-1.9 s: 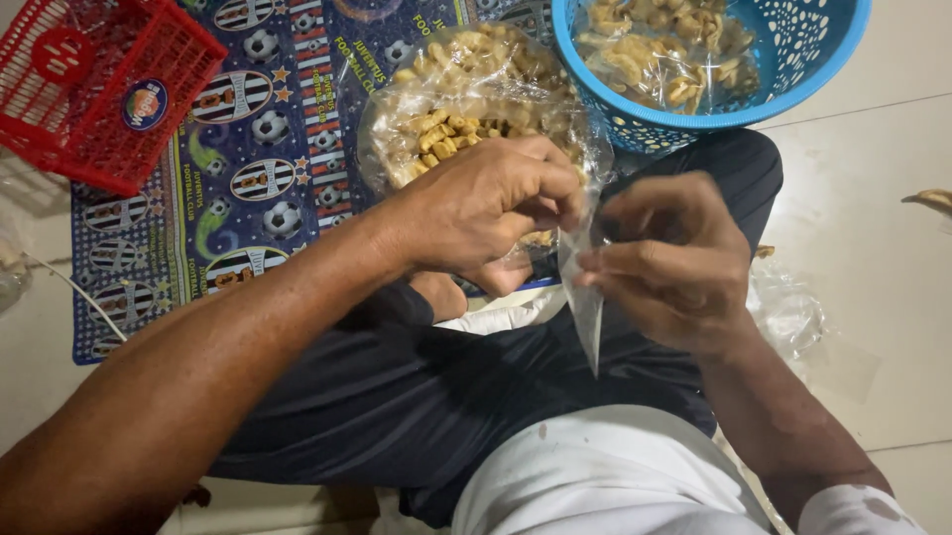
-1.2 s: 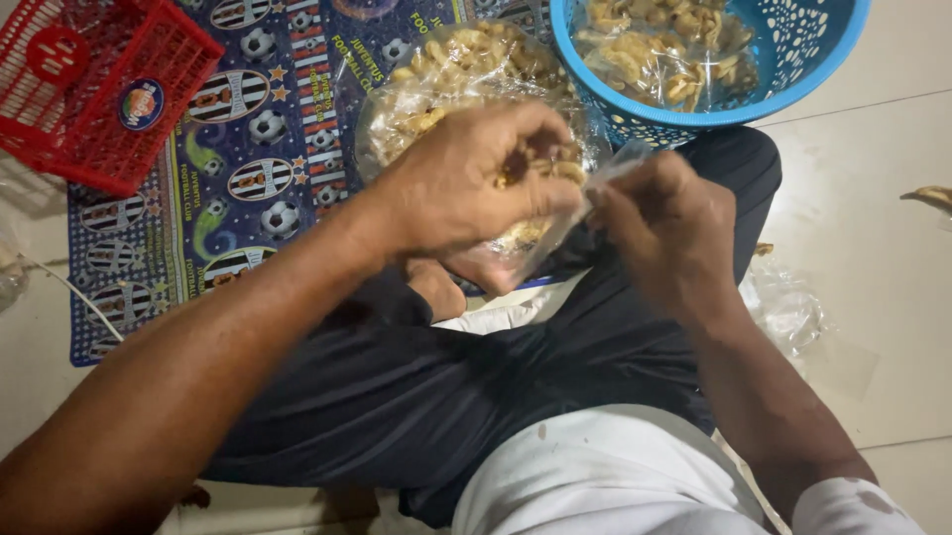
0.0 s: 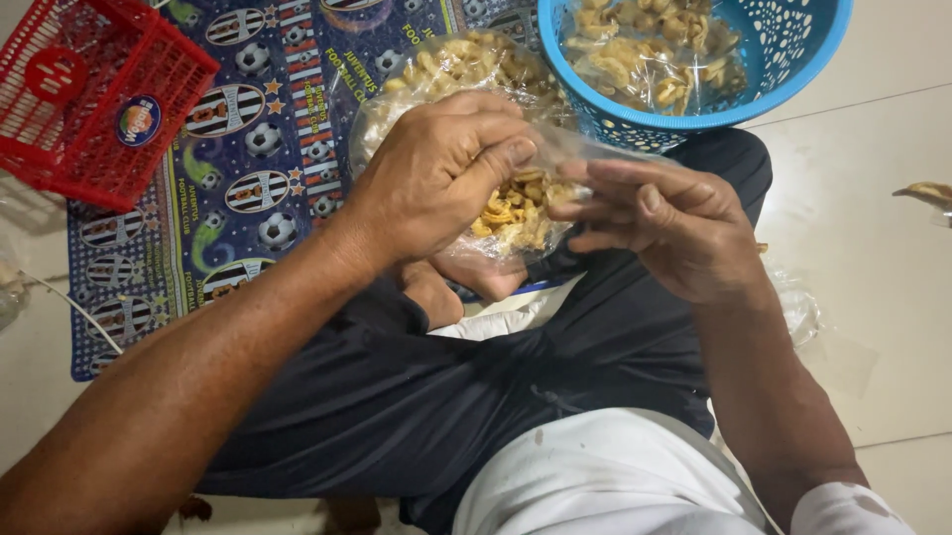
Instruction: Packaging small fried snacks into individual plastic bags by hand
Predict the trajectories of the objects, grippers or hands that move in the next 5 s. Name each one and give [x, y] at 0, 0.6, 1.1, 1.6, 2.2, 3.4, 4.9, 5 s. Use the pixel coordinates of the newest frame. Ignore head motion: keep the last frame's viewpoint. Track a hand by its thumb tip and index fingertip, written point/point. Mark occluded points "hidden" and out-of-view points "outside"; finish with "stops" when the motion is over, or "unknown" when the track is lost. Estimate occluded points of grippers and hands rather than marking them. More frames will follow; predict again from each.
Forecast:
small clear plastic bag: [573, 166] [565, 177] [555, 205] [541, 222] [539, 201] [454, 127] [483, 151] [485, 136]
left hand: [529, 143]/[528, 156] [525, 146]/[516, 162] [535, 262]/[548, 143] [519, 275]/[533, 192] [495, 252]/[517, 171] [446, 176]/[446, 94] [461, 191]/[466, 124] [462, 193]/[467, 127]
right hand: [642, 202]/[593, 171] [640, 203]/[617, 210] [585, 244]/[579, 242] [570, 270]/[565, 256] [635, 211]/[641, 192] [475, 165]/[494, 169] [530, 123]/[555, 83] [523, 124]/[547, 82]

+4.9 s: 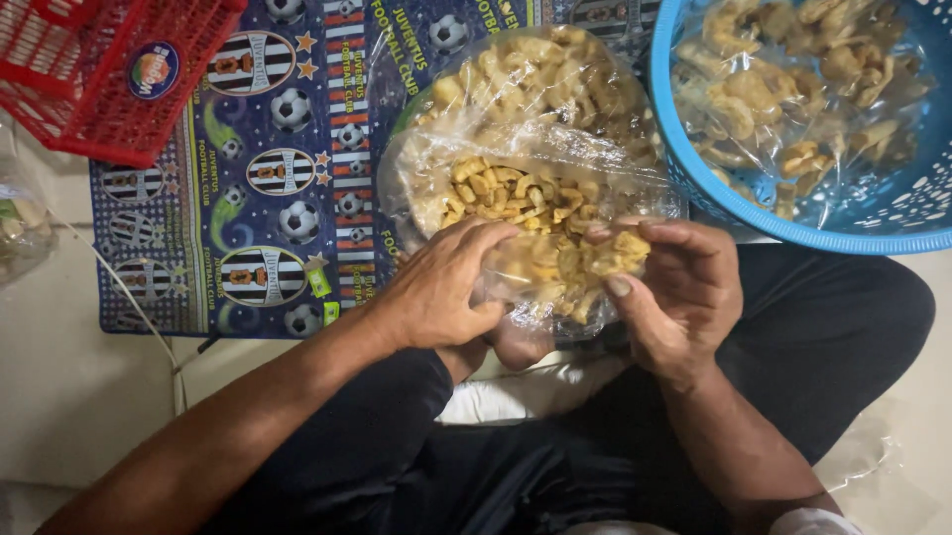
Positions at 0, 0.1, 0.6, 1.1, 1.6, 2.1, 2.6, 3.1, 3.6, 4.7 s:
small clear plastic bag: [535, 267] [540, 266] [544, 270] [539, 283] [545, 285] [537, 290] [538, 259] [539, 227] [517, 222] [473, 181]
small handful of fried snacks: [620, 253] [616, 255] [614, 271] hidden hidden hidden hidden hidden hidden hidden
left hand: [498, 310]/[521, 229] [499, 312]/[522, 231] [512, 315]/[525, 232] [534, 341]/[552, 256] [539, 310]/[574, 242] [534, 273]/[550, 247] [518, 270]/[534, 227] [517, 249]/[505, 190] [513, 230]/[498, 189] [432, 183]/[414, 171]
right hand: [602, 284]/[650, 235] [593, 282]/[639, 235] [587, 281]/[595, 239] [564, 300]/[565, 277] [570, 276]/[563, 272] [544, 292]/[538, 284] [564, 282]/[578, 230] [575, 238]/[578, 213] [565, 268]/[544, 243] [530, 199]/[538, 202]

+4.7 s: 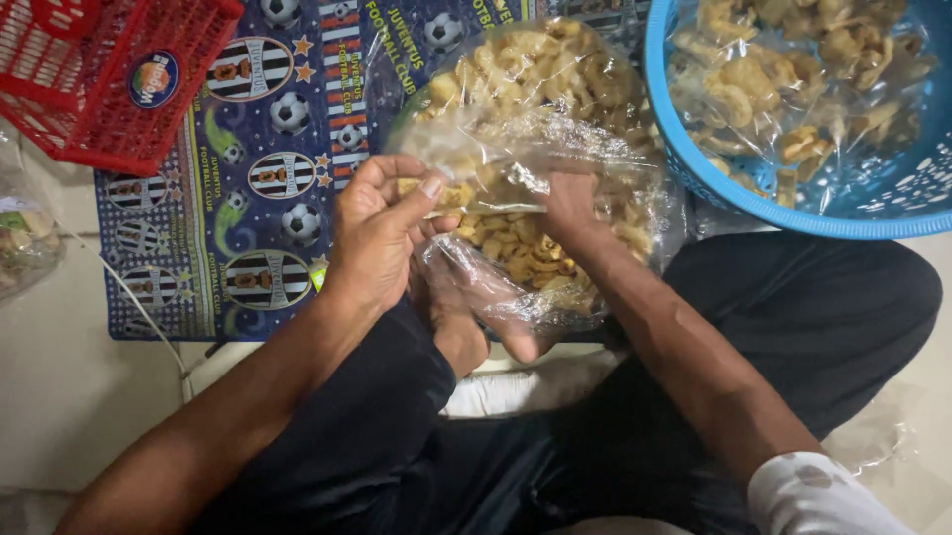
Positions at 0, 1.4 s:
small clear plastic bag: [479, 178] [514, 193]
left hand: [438, 181]/[419, 170] [467, 195]/[451, 181]
right hand: [536, 196]/[543, 199] [581, 233]/[587, 199]

